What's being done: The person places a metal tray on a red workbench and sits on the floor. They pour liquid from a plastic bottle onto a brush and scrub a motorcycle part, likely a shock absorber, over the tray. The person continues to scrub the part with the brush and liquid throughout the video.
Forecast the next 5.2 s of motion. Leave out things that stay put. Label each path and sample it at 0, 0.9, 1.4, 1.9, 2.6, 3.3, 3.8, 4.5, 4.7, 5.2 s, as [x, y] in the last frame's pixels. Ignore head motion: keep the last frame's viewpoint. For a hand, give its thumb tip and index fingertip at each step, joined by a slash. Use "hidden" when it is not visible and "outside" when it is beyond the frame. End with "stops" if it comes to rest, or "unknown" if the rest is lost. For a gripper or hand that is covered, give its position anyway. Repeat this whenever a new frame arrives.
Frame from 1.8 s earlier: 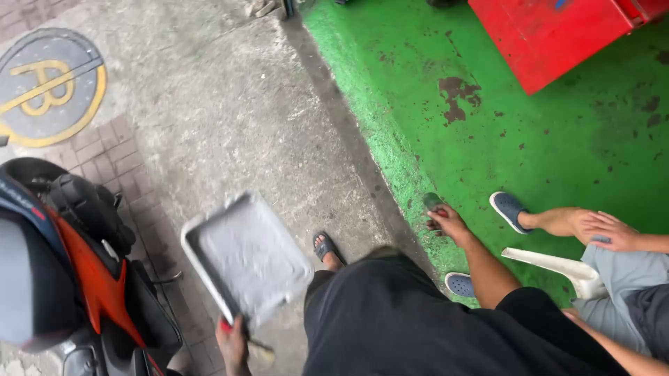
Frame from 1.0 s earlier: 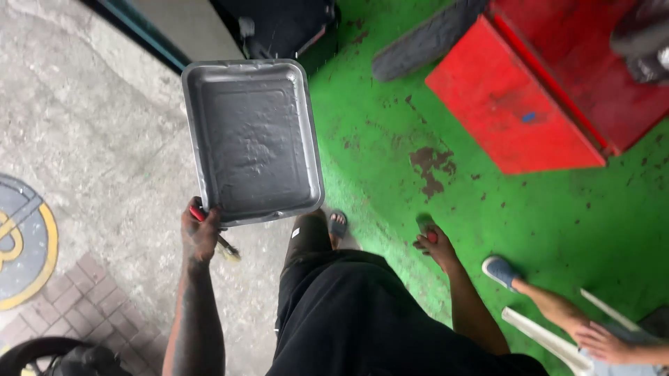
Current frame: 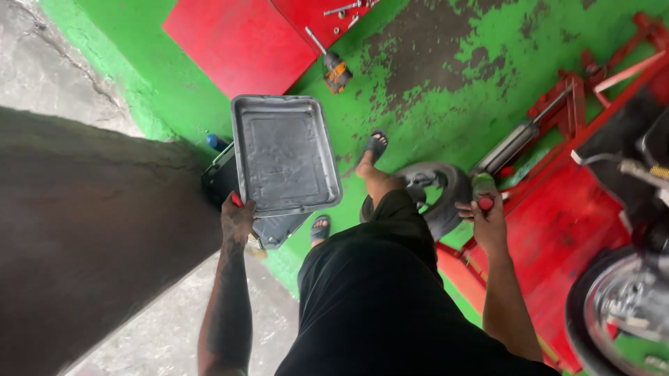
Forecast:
metal tray: [284, 155] outside outside outside outside stops
red-handled paintbrush: [249, 230] [366, 33] outside outside outside outside outside [338, 102] [332, 115] [329, 131]
clear plastic bottle with red cap: [484, 192] outside outside outside outside outside outside outside outside outside
orange and black impact wrench: [334, 71] [334, 71] [334, 71] [334, 71] [334, 71] [334, 71] [334, 71] [331, 62] [327, 72] [324, 81]
left hand: [251, 203]/[249, 204] [343, 16]/[340, 22] outside outside outside outside outside [336, 76]/[324, 82] [328, 89]/[318, 97] [322, 106]/[305, 115]
right hand: [475, 201]/[480, 194] outside unknown

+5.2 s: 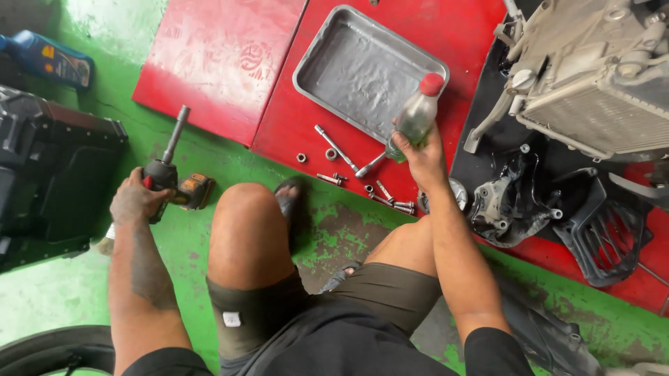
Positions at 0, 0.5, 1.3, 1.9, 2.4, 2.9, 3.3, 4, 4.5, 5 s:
red-handled paintbrush: [115, 228] [131, 137] [277, 83] outside outside outside outside outside outside outside
clear plastic bottle with red cap: [415, 118] [427, 137] [426, 130] [380, 96] outside outside outside outside outside outside
orange and black impact wrench: [165, 185] [144, 184] stops
left hand: [172, 194]/[143, 173] [199, 106]/[184, 84] [321, 81]/[316, 86] outside [365, 3]/outside outside outside outside outside [385, 8]/outside
right hand: [395, 134]/[406, 115] [406, 141]/[429, 135] [400, 124]/[422, 127] [367, 111]/[378, 91] [478, 24]/outside outside [481, 1]/outside outside outside outside

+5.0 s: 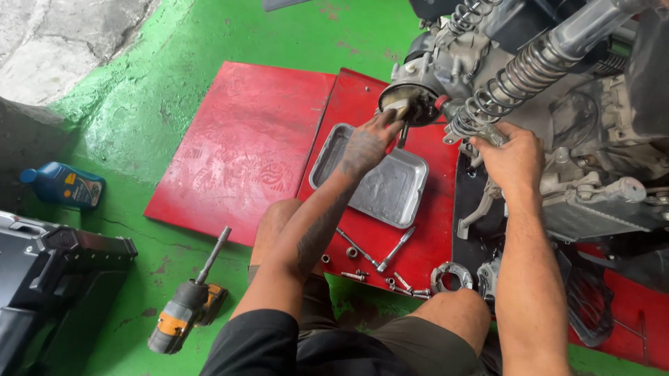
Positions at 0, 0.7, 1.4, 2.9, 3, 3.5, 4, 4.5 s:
red-handled paintbrush: [397, 111] [400, 112] [385, 117] hidden [421, 113] [407, 102] [409, 111] [390, 111]
clear plastic bottle with red cap: [476, 123] [482, 129] [480, 131] [483, 138] [485, 139] [481, 134] [483, 137] [471, 122]

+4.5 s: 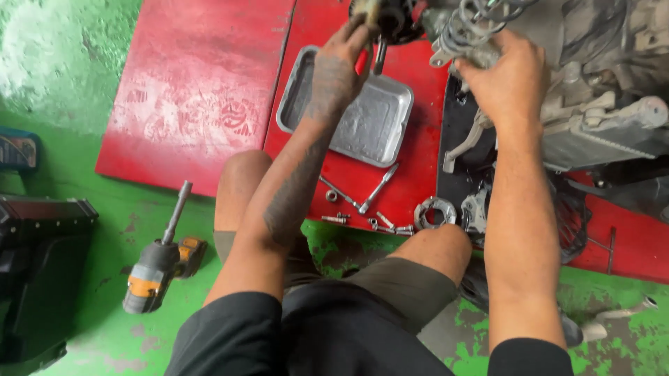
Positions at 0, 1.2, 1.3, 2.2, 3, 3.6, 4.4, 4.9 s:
red-handled paintbrush: [366, 29] [378, 29] [361, 35] [358, 29] [349, 26] [396, 19] [404, 31] [423, 40]
clear plastic bottle with red cap: [465, 40] [443, 29] [441, 28] [439, 22] [470, 36] [470, 38] [474, 61] [478, 61]
left hand: [363, 55]/[374, 28] [378, 54]/[385, 32] [373, 54]/[378, 37] [365, 55]/[370, 34] [368, 54]/[371, 35] [396, 54]/[402, 37] [398, 28]/[410, 23] [412, 23]/[421, 32]
right hand: [458, 63]/[475, 43] [454, 49]/[467, 56] [452, 47]/[468, 57] [458, 48]/[470, 55] [462, 57]/[476, 36] [466, 60]/[480, 44] [467, 74]/[486, 50] [469, 78]/[488, 55]

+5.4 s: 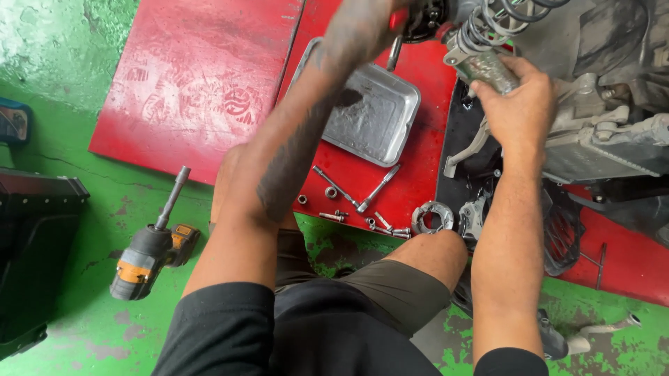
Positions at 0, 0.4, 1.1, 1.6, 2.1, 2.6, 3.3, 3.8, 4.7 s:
red-handled paintbrush: [412, 41] [387, 47] [364, 29] [362, 26] [397, 81] [419, 56] [429, 52] [421, 53] [420, 55]
clear plastic bottle with red cap: [481, 65] [457, 69] [462, 66] [457, 61] [481, 74] [490, 71] [491, 69] [490, 62] [486, 65]
right hand: [473, 84]/[494, 58] [455, 90]/[472, 67] [459, 90]/[479, 67] [453, 89]/[469, 68] [481, 94]/[499, 73] [484, 84]/[502, 60] [485, 86]/[513, 58] [484, 78]/[505, 55] [480, 81]/[499, 59]

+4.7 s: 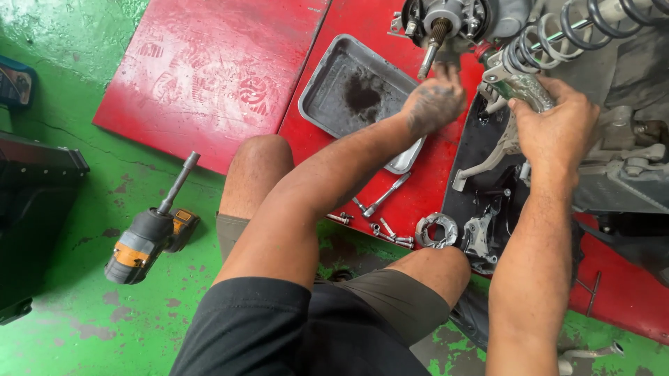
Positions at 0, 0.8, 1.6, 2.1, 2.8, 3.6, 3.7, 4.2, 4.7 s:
red-handled paintbrush: [447, 65] [445, 64] [406, 61] [421, 74] [416, 66] [412, 69] [439, 71] [412, 67] [446, 61]
clear plastic bottle with red cap: [518, 84] [522, 83] [503, 88] [497, 90] [494, 87] [513, 91] [510, 93] [512, 94] [530, 85]
left hand: [448, 89]/[454, 87] [454, 89]/[442, 88] [406, 90]/[414, 80] [417, 97]/[428, 82] [400, 95]/[426, 79] [415, 98]/[425, 86] [421, 99]/[440, 91] [411, 95]/[429, 81] [442, 98]/[455, 85]
right hand: [511, 99]/[532, 79] [513, 97]/[537, 76] [497, 105]/[515, 83] [492, 110]/[515, 87] [492, 110]/[508, 88] [510, 113]/[531, 87] [506, 112]/[530, 85] [511, 112]/[529, 88] [521, 107]/[546, 79]

